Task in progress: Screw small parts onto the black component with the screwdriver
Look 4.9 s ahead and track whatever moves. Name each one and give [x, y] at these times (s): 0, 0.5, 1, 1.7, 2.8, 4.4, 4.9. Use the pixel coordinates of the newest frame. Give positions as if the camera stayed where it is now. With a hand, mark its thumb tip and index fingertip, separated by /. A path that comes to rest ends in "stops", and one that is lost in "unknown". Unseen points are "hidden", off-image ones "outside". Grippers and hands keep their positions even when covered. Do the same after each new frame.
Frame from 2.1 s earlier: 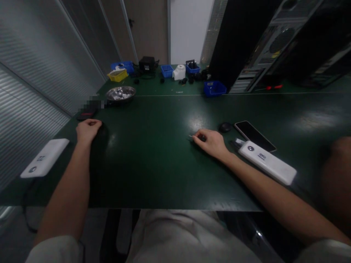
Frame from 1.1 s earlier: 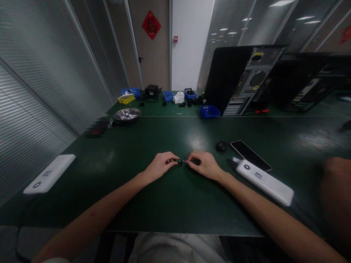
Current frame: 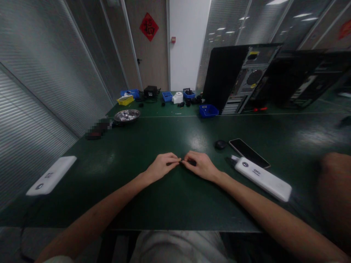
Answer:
small green-handled screwdriver: [191, 162] [193, 157] [197, 153] stops
small black component: [179, 163] [179, 161] [182, 158] [94, 146] [96, 146] hidden [96, 145]
left hand: [179, 164]/[184, 163] [179, 165]/[186, 157] [183, 161]/[190, 158] [95, 146]/[95, 144] [97, 144]/[94, 143] unknown
right hand: [184, 163]/[186, 163] [188, 158]/[190, 159] [193, 153]/[196, 154] stops

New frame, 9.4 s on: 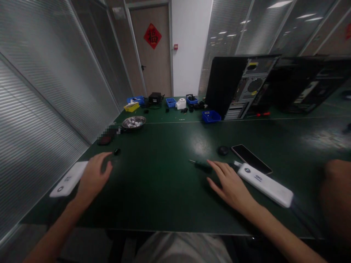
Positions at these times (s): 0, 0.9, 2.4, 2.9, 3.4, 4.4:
small green-handled screwdriver: [201, 164] [198, 159] [190, 163] [190, 164] [190, 162] [199, 156]
small black component: [117, 152] [120, 148] [177, 162] [178, 163] [179, 163] [180, 161]
left hand: [115, 158]/[111, 148] [123, 150]/[122, 144] [177, 164]/[181, 162] [179, 165]/[183, 164] [179, 165]/[184, 159] [179, 163]/[185, 159]
right hand: [213, 181]/[209, 165] [196, 160]/[195, 159] [185, 163]/[185, 164] [185, 165]/[185, 166] [185, 162]/[185, 163] [195, 156]/[196, 157]

